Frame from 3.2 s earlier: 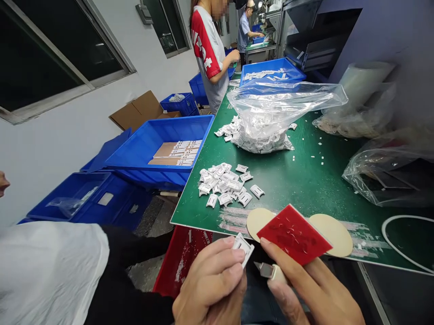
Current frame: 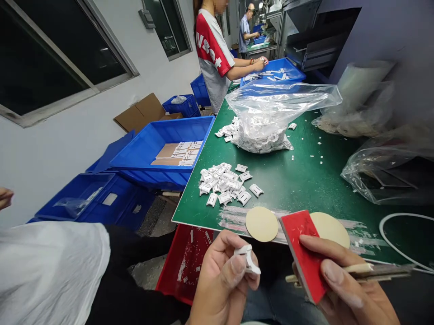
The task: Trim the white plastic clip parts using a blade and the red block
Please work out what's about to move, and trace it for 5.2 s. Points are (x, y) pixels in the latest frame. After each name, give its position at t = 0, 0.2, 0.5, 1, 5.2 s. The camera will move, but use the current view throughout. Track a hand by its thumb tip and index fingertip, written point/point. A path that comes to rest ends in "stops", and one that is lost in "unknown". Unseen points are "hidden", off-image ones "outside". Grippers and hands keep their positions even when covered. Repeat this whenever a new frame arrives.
white plastic clip: (248, 260) (260, 277) (263, 289) hidden (221, 276)
red sanding block: hidden (307, 291) (288, 202) (306, 280) (283, 225)
metal craft knife: hidden (366, 275) (330, 216) (353, 270) (327, 238)
left hand: (243, 255)/(241, 250) (252, 265)/(252, 263) (257, 279)/(253, 273) unknown

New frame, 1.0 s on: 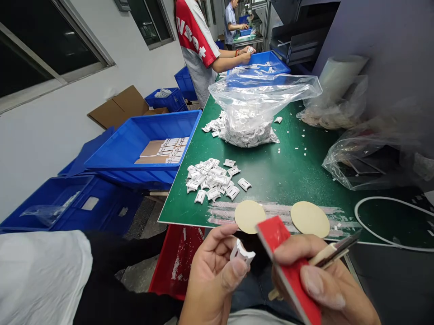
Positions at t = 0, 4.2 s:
red sanding block: (288, 268) (268, 217)
metal craft knife: (329, 255) (307, 225)
right hand: (293, 251)/(274, 241) (266, 208)/(259, 196)

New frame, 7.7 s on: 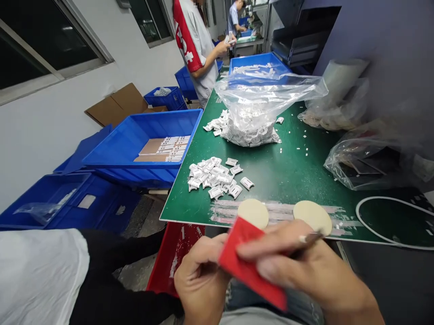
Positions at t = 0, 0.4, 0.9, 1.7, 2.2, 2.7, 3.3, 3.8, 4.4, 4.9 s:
white plastic clip: (233, 257) (232, 267) (237, 264) (246, 259) (264, 296) (253, 275) (241, 253) (232, 255) (238, 257) (239, 263)
red sanding block: (252, 262) (259, 211) (251, 238) (265, 226) (261, 207) (274, 223) (288, 271) (268, 224) (263, 253) (255, 234)
metal craft knife: (310, 238) (298, 215) (291, 227) (308, 238) (293, 215) (324, 239) (342, 262) (296, 243) (287, 273) (261, 268)
left hand: (239, 250)/(229, 258) (235, 252)/(222, 265) unknown
right hand: (255, 224)/(244, 222) (259, 205)/(248, 198) (268, 239)/(252, 238) (267, 224)/(255, 217) (265, 227)/(255, 220) (272, 224)/(264, 215) (289, 263)/(275, 240) (284, 233)/(267, 233) (266, 279)/(278, 284) (241, 293)/(258, 258)

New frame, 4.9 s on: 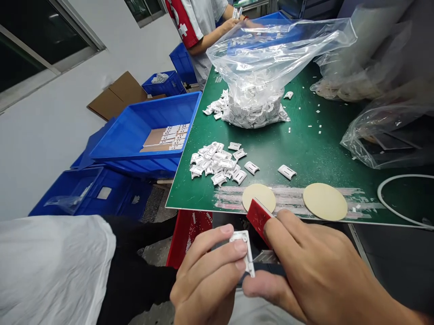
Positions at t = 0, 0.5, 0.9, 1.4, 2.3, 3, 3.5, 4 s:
white plastic clip: (243, 251) (246, 251) (248, 249) (250, 243) (241, 238) (234, 234) (240, 243) (249, 234)
red sanding block: (260, 221) (263, 219) (264, 220) (263, 233) (260, 216) (256, 212) (265, 203) (273, 212)
metal craft knife: (267, 257) (267, 257) (268, 258) (283, 263) (262, 248) (256, 241) (267, 223) (274, 243)
left hand: (249, 273)/(241, 268) (253, 271)/(244, 267) (253, 270)/(247, 267) (248, 256)/(247, 255) unknown
right hand: (243, 286)/(264, 245) (247, 280)/(272, 257) (252, 276)/(273, 258) (246, 263)/(271, 252) (265, 253)/(249, 229) (259, 243)/(249, 224) (269, 227)/(256, 212) (278, 247)/(260, 224)

